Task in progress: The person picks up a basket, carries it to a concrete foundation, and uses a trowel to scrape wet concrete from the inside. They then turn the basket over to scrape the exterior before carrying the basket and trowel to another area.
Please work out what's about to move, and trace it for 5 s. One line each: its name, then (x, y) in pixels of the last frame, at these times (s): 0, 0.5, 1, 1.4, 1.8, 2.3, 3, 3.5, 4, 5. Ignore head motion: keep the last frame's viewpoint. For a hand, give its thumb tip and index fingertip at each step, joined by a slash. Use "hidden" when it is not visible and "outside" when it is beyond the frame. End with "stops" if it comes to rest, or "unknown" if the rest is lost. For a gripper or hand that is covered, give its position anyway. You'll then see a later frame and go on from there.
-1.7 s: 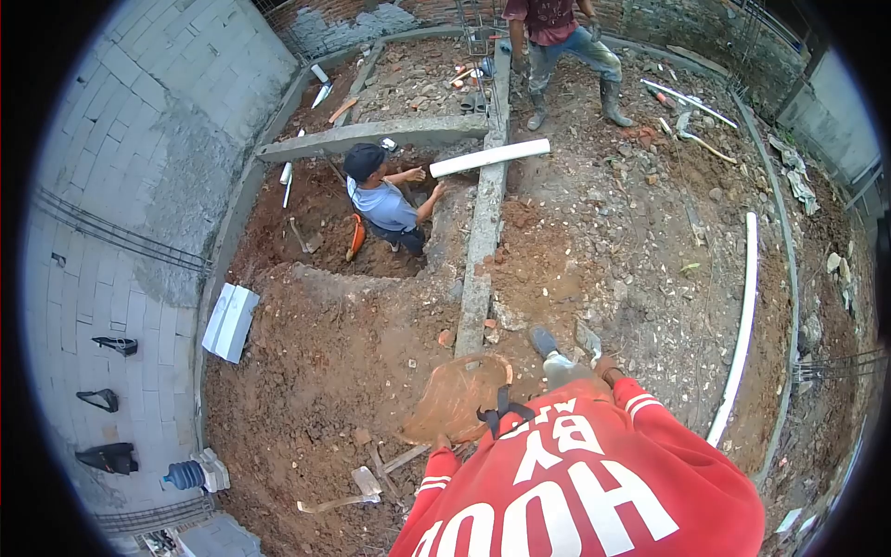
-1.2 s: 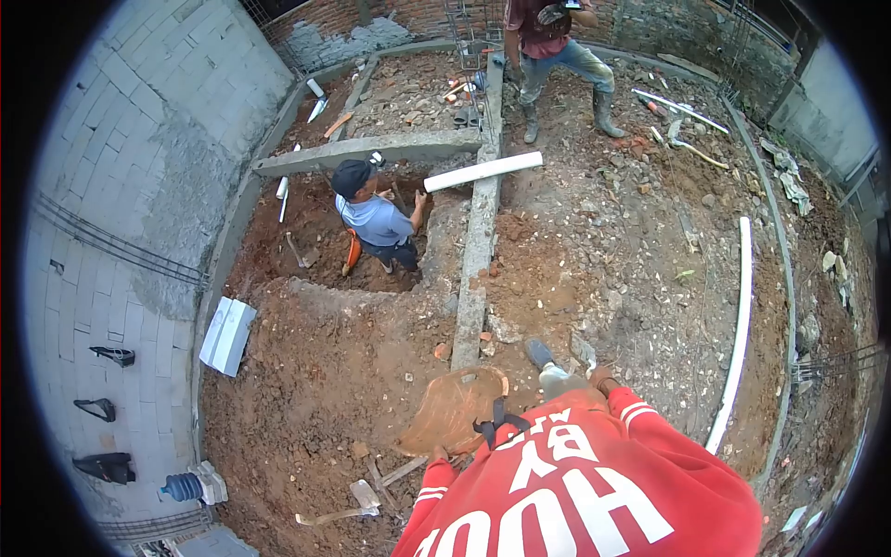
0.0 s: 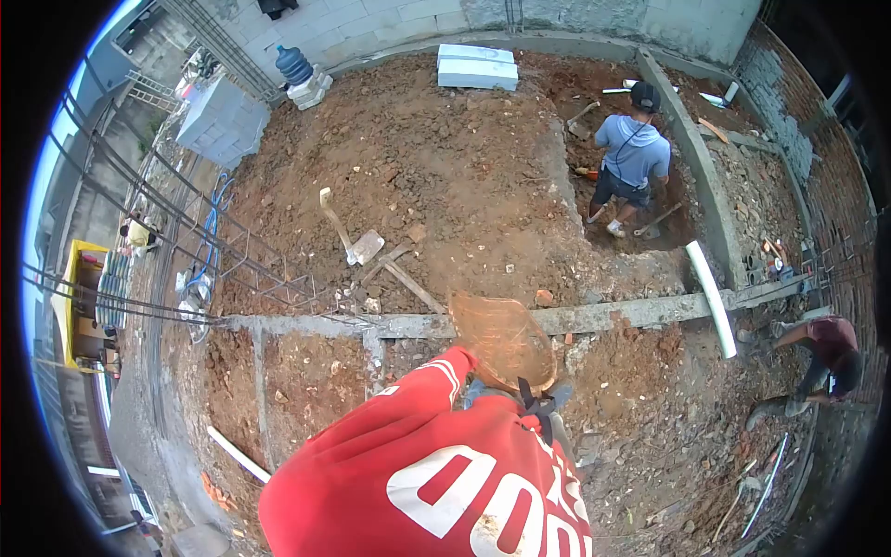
muddy orange plastic basket: (503, 341) (494, 341) (495, 343) (511, 343) (510, 342) (492, 336) (460, 322) (458, 317) (498, 256) (476, 150)
metal trowel: (586, 456) (595, 462) (583, 448) (584, 449) (577, 447) (578, 447) (571, 423) (557, 401) (624, 351) (623, 283)
left hand: (477, 345)/(474, 340) (464, 342)/(460, 340) (462, 343)/(460, 345) (475, 335)/(472, 335) (475, 336)/(473, 341) (459, 333)/(459, 337) (425, 323)/(426, 333) (424, 321)/(424, 332) (461, 266)/(462, 276) (442, 161)/(446, 171)
right hand: (566, 455)/(569, 458) (565, 456)/(569, 460) (560, 456)/(561, 461) (559, 456)/(563, 461) (550, 450)/(557, 457) (554, 451)/(558, 457) (542, 425)/(547, 433) (538, 405)/(543, 416) (601, 362)/(601, 372) (607, 286)/(604, 294)

